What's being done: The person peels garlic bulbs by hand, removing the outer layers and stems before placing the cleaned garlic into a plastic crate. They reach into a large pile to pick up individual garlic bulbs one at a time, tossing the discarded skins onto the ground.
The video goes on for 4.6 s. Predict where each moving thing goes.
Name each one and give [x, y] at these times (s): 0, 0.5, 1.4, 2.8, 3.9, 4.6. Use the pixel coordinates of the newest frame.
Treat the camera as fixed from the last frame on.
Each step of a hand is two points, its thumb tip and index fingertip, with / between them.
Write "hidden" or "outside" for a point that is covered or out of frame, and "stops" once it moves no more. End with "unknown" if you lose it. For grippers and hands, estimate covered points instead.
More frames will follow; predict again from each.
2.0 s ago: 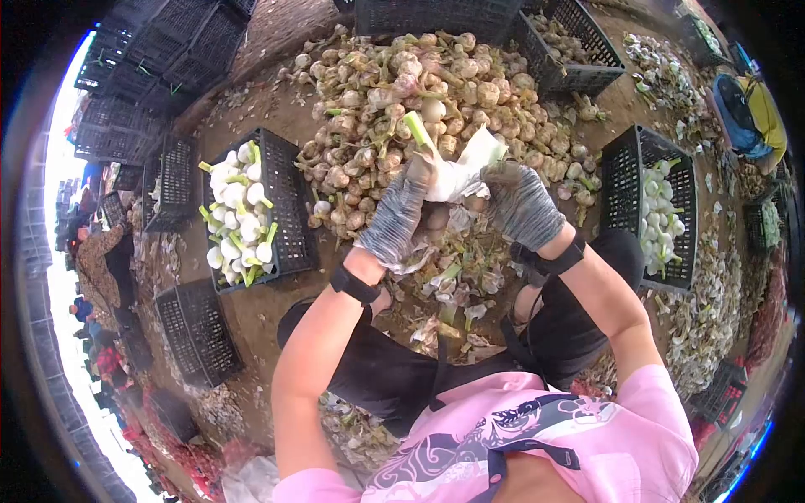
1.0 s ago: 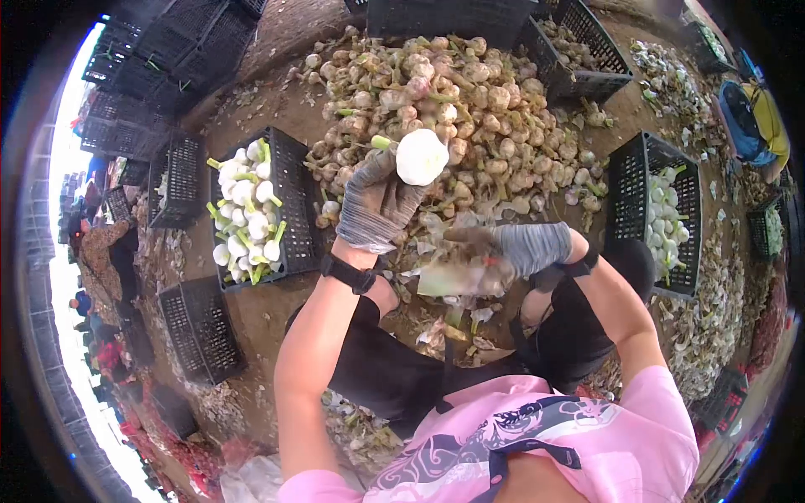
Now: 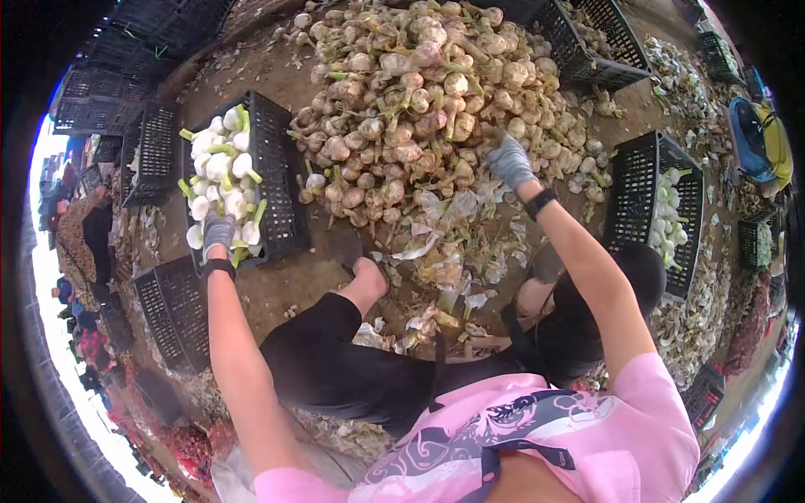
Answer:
large garlic bulb with thick green stem: hidden hidden [509, 200] [508, 201] [513, 192] [482, 188]
left hand: [231, 214]/[215, 202] [342, 154]/[339, 136] [525, 244]/[509, 164] [494, 179]/[513, 176] [512, 175]/[510, 157] [445, 142]/[476, 143]
right hand: [480, 150]/[489, 134] [472, 146]/[478, 139] [544, 188]/[526, 177] [558, 214]/[555, 192] [547, 176]/[539, 157] [516, 205]/[526, 182]

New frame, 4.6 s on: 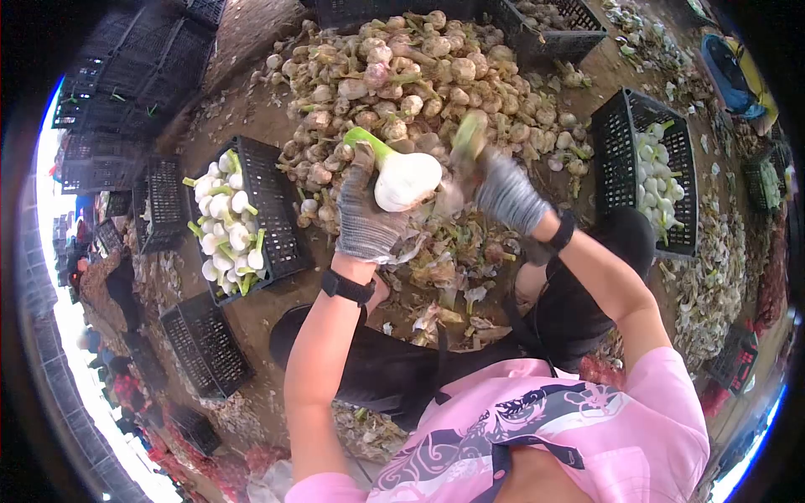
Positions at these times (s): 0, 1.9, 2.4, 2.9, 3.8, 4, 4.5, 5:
small purplish garlic bulb: [494, 251] [494, 251] [489, 253] [443, 201] [435, 204] [433, 210] [440, 195] [440, 202]
left hand: [359, 150]/[394, 144] [387, 158]/[388, 155] [405, 166]/[403, 161] [472, 219]/[445, 169] [418, 173]/[441, 189] [423, 180]/[445, 201] [415, 168]/[447, 194] [445, 194]/[443, 186]
right hand: [463, 189]/[471, 167] [481, 79]/[474, 78] [494, 255]/[499, 252] [470, 182]/[463, 178] [469, 215]/[462, 198] [470, 229]/[465, 214] [480, 199]/[470, 188] [481, 179]/[473, 169]

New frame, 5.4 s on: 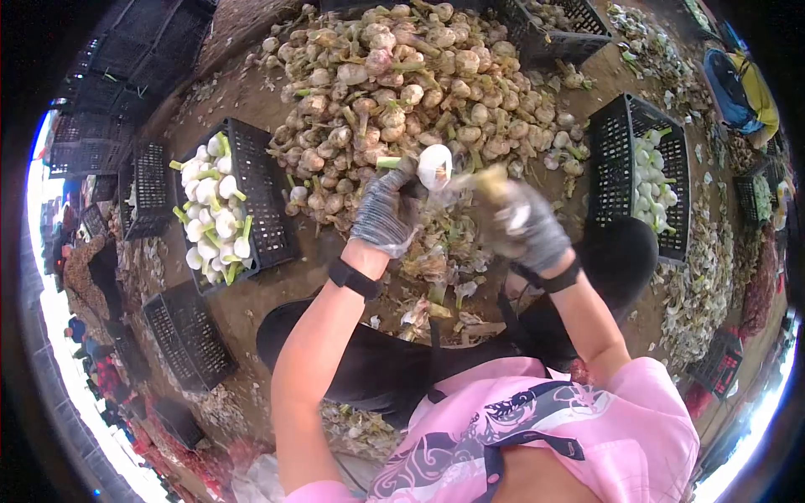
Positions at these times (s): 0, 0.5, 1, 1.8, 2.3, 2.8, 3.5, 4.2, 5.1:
small purplish garlic bulb: [434, 167] [441, 179] [463, 114] [488, 38] [488, 38] hidden hidden hidden hidden
pink-streaked garlic bulb with green stem: hidden hidden hidden [418, 139] [439, 148] [423, 160] [445, 178] [410, 141] [409, 139]
left hand: [407, 161]/[420, 160] [425, 168]/[424, 167] [399, 149]/[396, 146] [444, 167]/[420, 121] [418, 134]/[433, 118] [388, 132]/[423, 155] [435, 169]/[438, 154] [373, 141]/[379, 136] [374, 136]/[386, 133]
right hand: [506, 183]/[480, 181] [459, 171]/[441, 171] [420, 39]/[415, 21] [496, 85]/[475, 99] [481, 133]/[470, 131] [464, 192]/[453, 170] [500, 137]/[480, 137] [517, 170]/[519, 134] [464, 143]/[443, 143]

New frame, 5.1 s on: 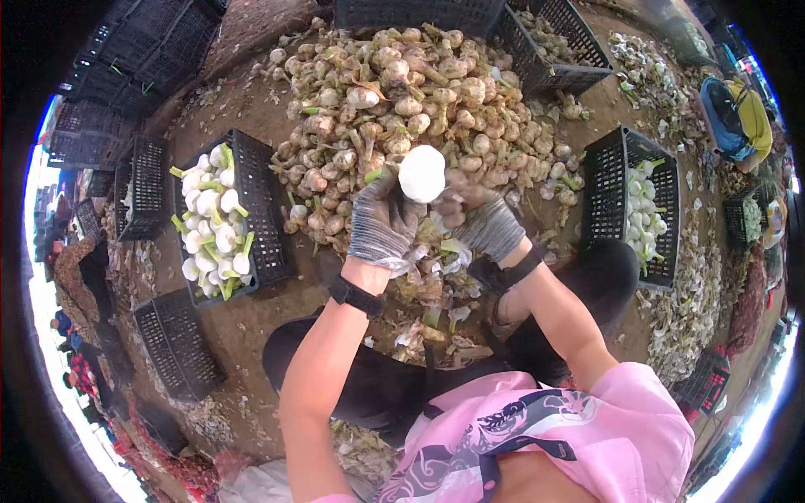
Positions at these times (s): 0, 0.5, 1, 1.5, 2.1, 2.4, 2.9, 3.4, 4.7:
pink-streaked garlic bulb with green stem: [421, 174] [453, 67] [497, 57] stops
garlic bulb with green stem: hidden hidden hidden [428, 158] [452, 173] [432, 194] [462, 187] [477, 202] [443, 176]
left hand: [390, 169]/[401, 167] [414, 165]/[407, 154] [413, 164]/[408, 157] [451, 175]/[424, 145] [455, 176]/[447, 150] [399, 152]/[432, 168] [469, 178]/[453, 170] [468, 184]/[472, 176] [427, 158]/[422, 169]
right hand: [474, 182]/[454, 180] [475, 54]/[447, 65] [464, 101]/[470, 88] [479, 155]/[462, 136] [485, 173]/[477, 160] [474, 211]/[465, 193] [487, 181]/[477, 175] [487, 181]/[483, 178] [464, 169]/[457, 161]

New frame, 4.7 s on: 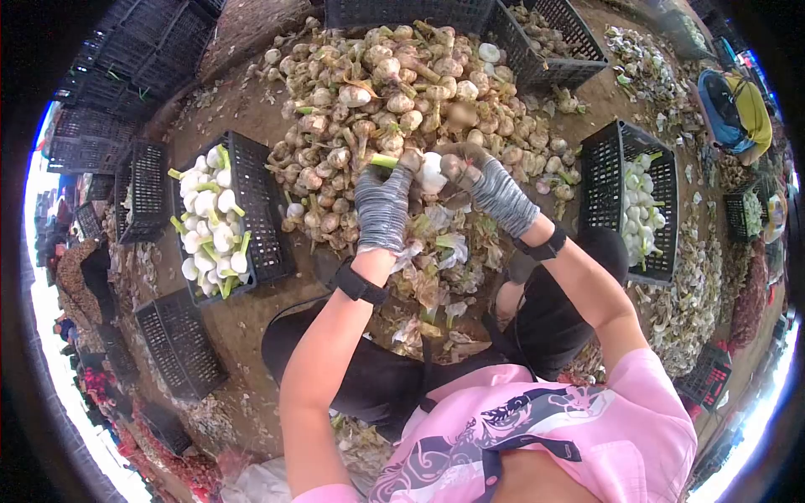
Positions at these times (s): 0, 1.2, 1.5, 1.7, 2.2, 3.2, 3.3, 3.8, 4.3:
garlic bulb with green stem: [430, 172] [430, 183] [406, 175] [426, 183] outside hidden hidden hidden hidden
garlic bulb with thick green stem: hidden hidden hidden hidden hidden [423, 122] [407, 141] [400, 173] [423, 186]
left hand: [413, 154]/[409, 166] [407, 164]/[408, 165] [373, 156]/[407, 158] [401, 161]/[421, 172] [406, 174]/[406, 178] [426, 163]/[374, 123] [436, 162]/[377, 113] [380, 144]/[412, 149] [440, 176]/[424, 152]
right hand: [450, 164]/[444, 156] [460, 179]/[456, 163] [444, 236]/[438, 211] [444, 192]/[436, 159] outside/[463, 2] [441, 107]/[434, 104] [439, 141]/[427, 123] [453, 187]/[448, 168] [462, 178]/[452, 156]

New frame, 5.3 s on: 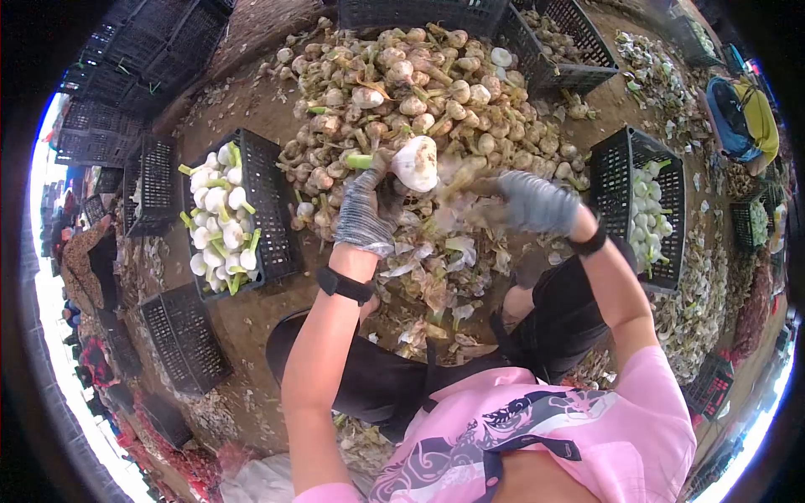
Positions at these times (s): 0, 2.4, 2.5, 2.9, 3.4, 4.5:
garlic bulb with thick green stem: [415, 163] outside outside hidden hidden hidden
large brownish garlic bulb: hidden hidden hidden [425, 84] [434, 150] [439, 176]
left hand: [380, 158]/[387, 153] [383, 149]/[385, 148] [384, 149]/[387, 147] [413, 152]/[376, 124] [464, 178]/[421, 121] [452, 172]/[439, 146]
right hand: [491, 209]/[483, 186] [451, 76]/[454, 74] [446, 85]/[452, 83] [468, 62]/[462, 59] [463, 132]/[457, 123] [464, 180]/[454, 149]

